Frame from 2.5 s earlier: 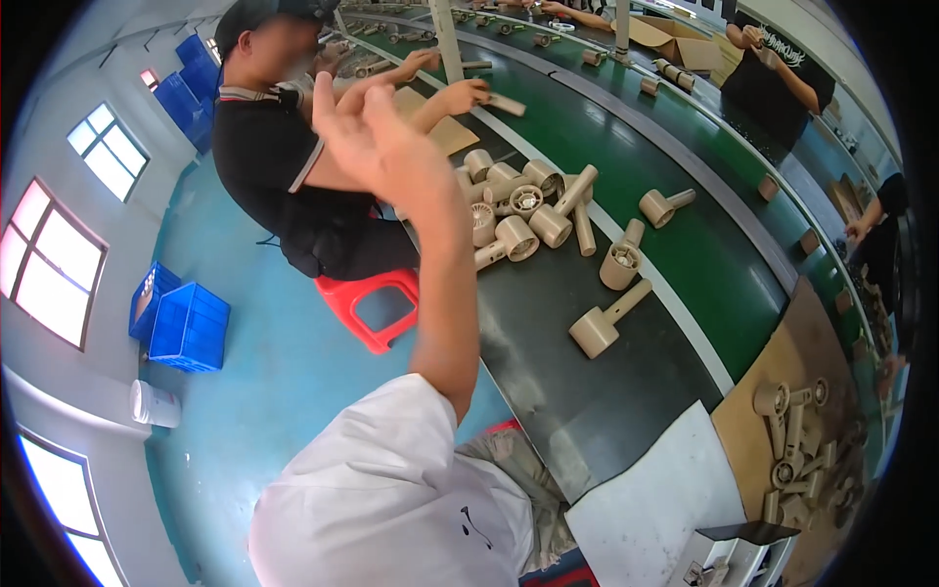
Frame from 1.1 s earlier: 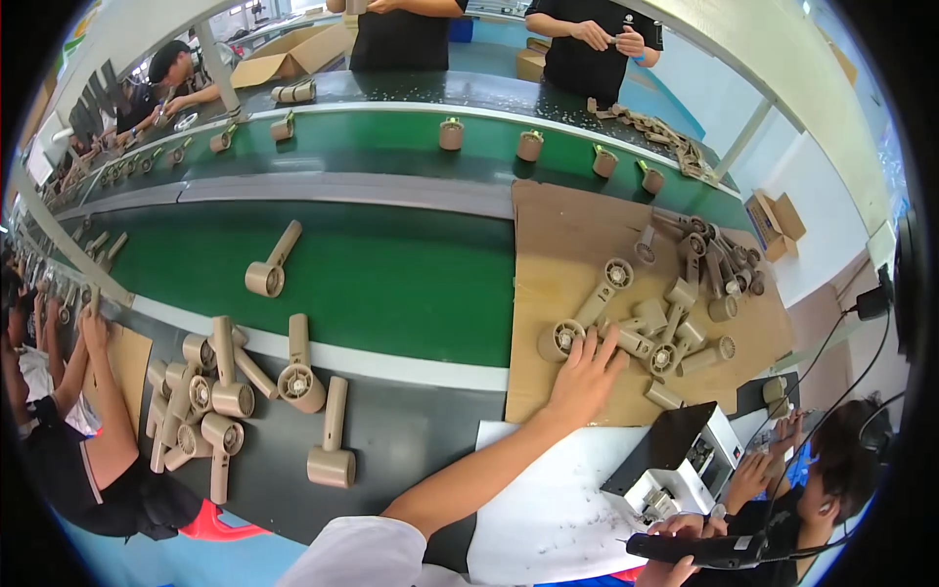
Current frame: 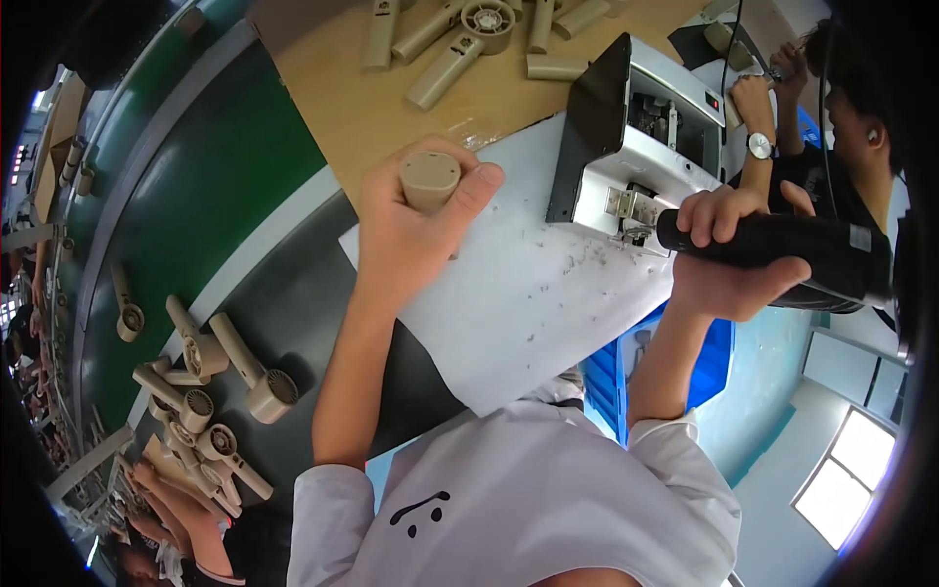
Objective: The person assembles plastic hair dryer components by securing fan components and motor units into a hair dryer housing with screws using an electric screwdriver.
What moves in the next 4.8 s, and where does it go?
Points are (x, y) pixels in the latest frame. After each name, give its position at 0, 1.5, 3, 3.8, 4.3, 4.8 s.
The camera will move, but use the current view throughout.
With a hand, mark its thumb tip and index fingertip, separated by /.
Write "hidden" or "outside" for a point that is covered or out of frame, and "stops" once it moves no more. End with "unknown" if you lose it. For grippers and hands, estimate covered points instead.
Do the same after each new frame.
black electric screwdriver: (770, 249) (687, 363) (721, 225) (704, 361) (682, 360) (761, 333)
beige hair dryer housing: (430, 188) (479, 308) (483, 299) (488, 302) (487, 298) (211, 188)
left hand: (492, 167)/(468, 179) (553, 307)/(527, 322) (549, 298)/(520, 313) (552, 306)/(528, 322) (555, 306)/(532, 318) (277, 122)/(252, 123)
right hand: (815, 293)/(787, 178) (757, 375)/(788, 346) (711, 191)/(731, 182) (765, 374)/(771, 359) (736, 373)/(756, 348) (772, 349)/(790, 266)

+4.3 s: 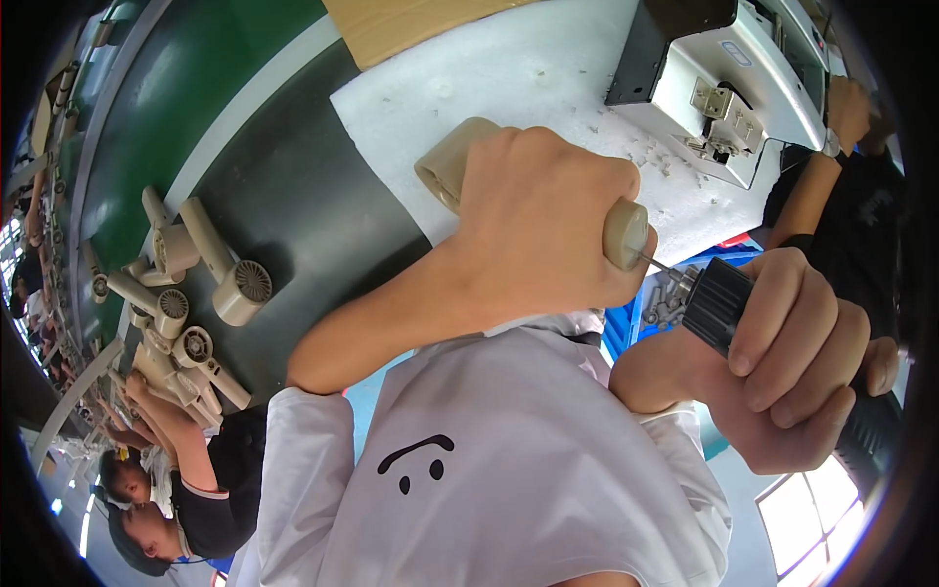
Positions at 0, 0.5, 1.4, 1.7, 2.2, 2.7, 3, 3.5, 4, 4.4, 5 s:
black electric screwdriver: (785, 352) (839, 338) (851, 239) (853, 190) (827, 399) (824, 380) (868, 316) (850, 225) (840, 224) (851, 180) (797, 414)
beige hair dryer housing: (521, 191) (201, 68) (95, 199) stops
beige hair dryer housing: hidden outside outside (525, 187) (521, 217) (517, 213) (523, 216) (525, 204) (526, 205) (523, 210) (512, 227)
left hand: (611, 220)/(582, 230) outside outside (611, 185)/(548, 206) (599, 251)/(595, 232) (611, 241)/(589, 237) (616, 245)/(597, 237) (610, 245)/(596, 232) (604, 245)/(595, 227) (608, 233)/(586, 227) (611, 236)/(571, 240)
right hand: (843, 400)/(871, 377) (847, 364)/(880, 274) (873, 343)/(884, 196) (892, 275)/(857, 137) unknown

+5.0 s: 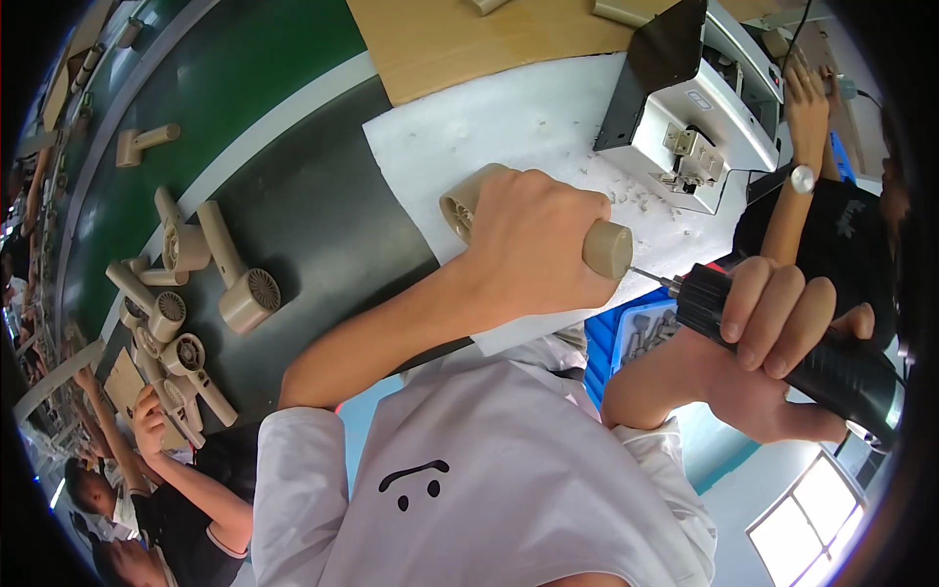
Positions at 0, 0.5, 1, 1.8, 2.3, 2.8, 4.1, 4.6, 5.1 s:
black electric screwdriver: (785, 345) (784, 359) (737, 256) (822, 280) hidden hidden hidden (785, 306) (787, 300)
beige hair dryer housing: (528, 223) (528, 219) (126, 401) (104, 198) stops
left hand: (603, 247)/(570, 247) (596, 248)/(577, 238) (478, 125)/(433, 129) outside unknown
right hand: (827, 456)/(863, 323) (813, 461)/(860, 320) (839, 333)/(837, 265) (832, 316)/(817, 231) (829, 200)/(834, 225) (827, 166)/(826, 149) (808, 339)/(795, 269) (808, 341)/(805, 249) (804, 331)/(793, 245)

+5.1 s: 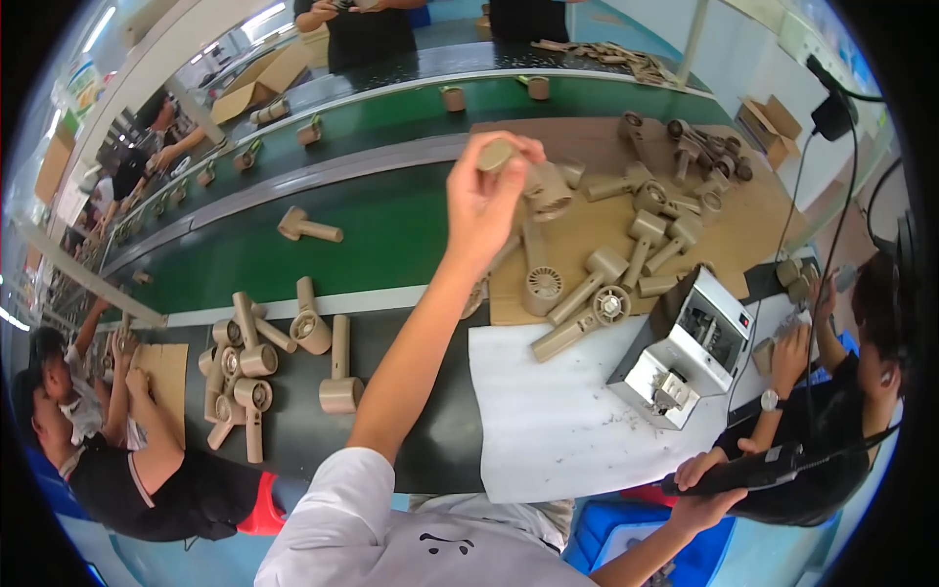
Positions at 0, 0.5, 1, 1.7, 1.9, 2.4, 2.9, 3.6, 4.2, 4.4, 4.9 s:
black electric screwdriver: (737, 473) (734, 469) (744, 465) (734, 459) (747, 437) (742, 399) (735, 412) (739, 375) (680, 482) (668, 468) (668, 456)
beige hair dryer housing: (528, 176) (434, 290) (470, 252) (520, 394) (525, 401) (535, 389) (530, 408) (524, 403) (527, 412) stops
left hand: (529, 160)/(521, 146) (488, 274)/(468, 254) (549, 241)/(539, 229) (621, 417)/(599, 405) (592, 430)/(559, 429) (587, 405)/(559, 407) (585, 419)/(556, 420) (573, 410)/(550, 415) (574, 435)/(566, 431) (573, 440)/(567, 433) (570, 441)/(567, 435)
right hand: (749, 490)/(748, 434) (751, 489)/(741, 434) (759, 481)/(747, 433) (761, 489)/(740, 424) (783, 478)/(763, 395) (770, 444)/(748, 362) (770, 456)/(749, 366) (761, 404)/(738, 347) (741, 539)/(718, 463) (731, 522)/(703, 450) (724, 517)/(705, 439)

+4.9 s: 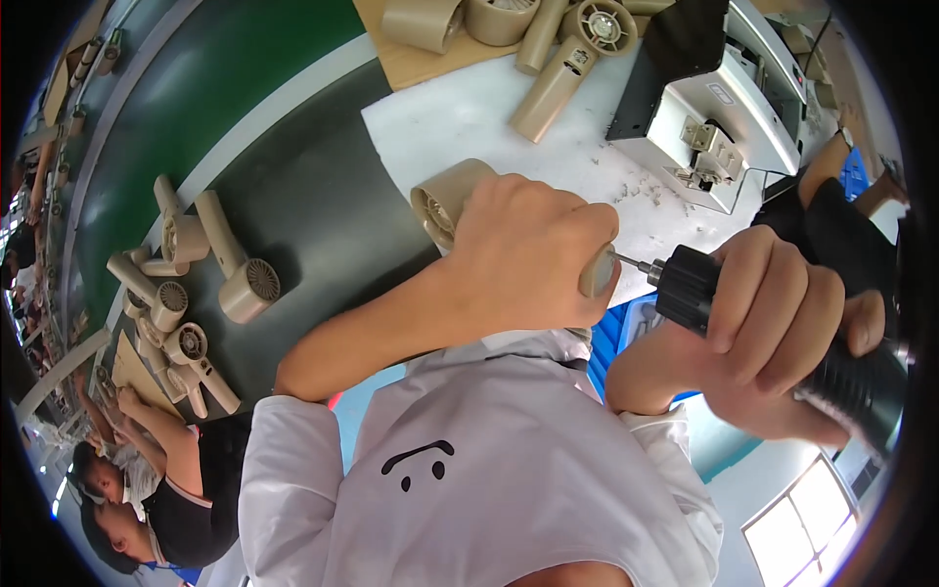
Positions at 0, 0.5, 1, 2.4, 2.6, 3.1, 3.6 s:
black electric screwdriver: (775, 335) (814, 209) (791, 337) (826, 303) (825, 264) (816, 195) (810, 326)
beige hair dryer housing: (506, 230) (477, 224) (492, 221) (206, 74) (133, 184) stops
beige hair dryer housing: (424, 18) (424, 18) (424, 18) (424, 18) (431, 7) (445, 61) (528, 233)
left hand: (582, 261)/(578, 256) (574, 235)/(549, 240) (572, 232)/(551, 243) outside outside (529, 53)/(471, 73) (604, 252)/(572, 265)
right hand: (831, 469)/(851, 348) (854, 311)/(832, 148) (855, 420)/(854, 322) (853, 384)/(871, 247) (846, 361)/(861, 214) (861, 281)/(824, 145) (865, 418)/(872, 320)

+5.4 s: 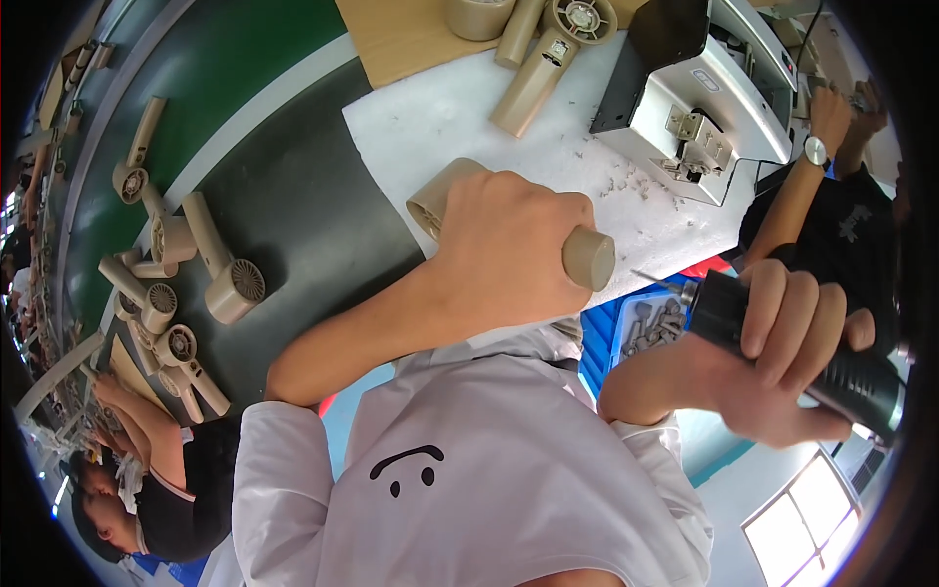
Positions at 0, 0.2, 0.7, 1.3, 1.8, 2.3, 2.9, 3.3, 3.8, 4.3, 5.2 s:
black electric screwdriver: (792, 349) (778, 357) (772, 352) (794, 333) (813, 230) (800, 221) (781, 360) (768, 346) (803, 177) (787, 352) (808, 300)
beige hair dryer housing: (503, 225) (506, 222) (504, 226) (333, 96) (171, 103) stops
beige hair dryer housing: (556, 54) (556, 54) (556, 54) (556, 54) (555, 55) (531, 118) (501, 223) (502, 229) (504, 225) (501, 225) (269, 81)
left hand: (576, 233)/(548, 248) (578, 232)/(549, 246) (581, 234)/(556, 243) (412, 82)/(390, 73) (525, 108)/(485, 85) (599, 161)/(564, 142) (592, 252)/(557, 257) (593, 261)/(559, 261) (578, 265)/(573, 251) (583, 238)/(552, 256) (364, 47)/(336, 39)
right hand: (846, 447)/(857, 344) (844, 451)/(846, 364) (846, 441)/(838, 359) (837, 415)/(840, 314) (850, 347)/(860, 198) (869, 307)/(834, 183) (840, 475)/(859, 365) (832, 476)/(849, 354) (864, 279)/(816, 140) (851, 433)/(852, 342) (852, 407)/(870, 285)

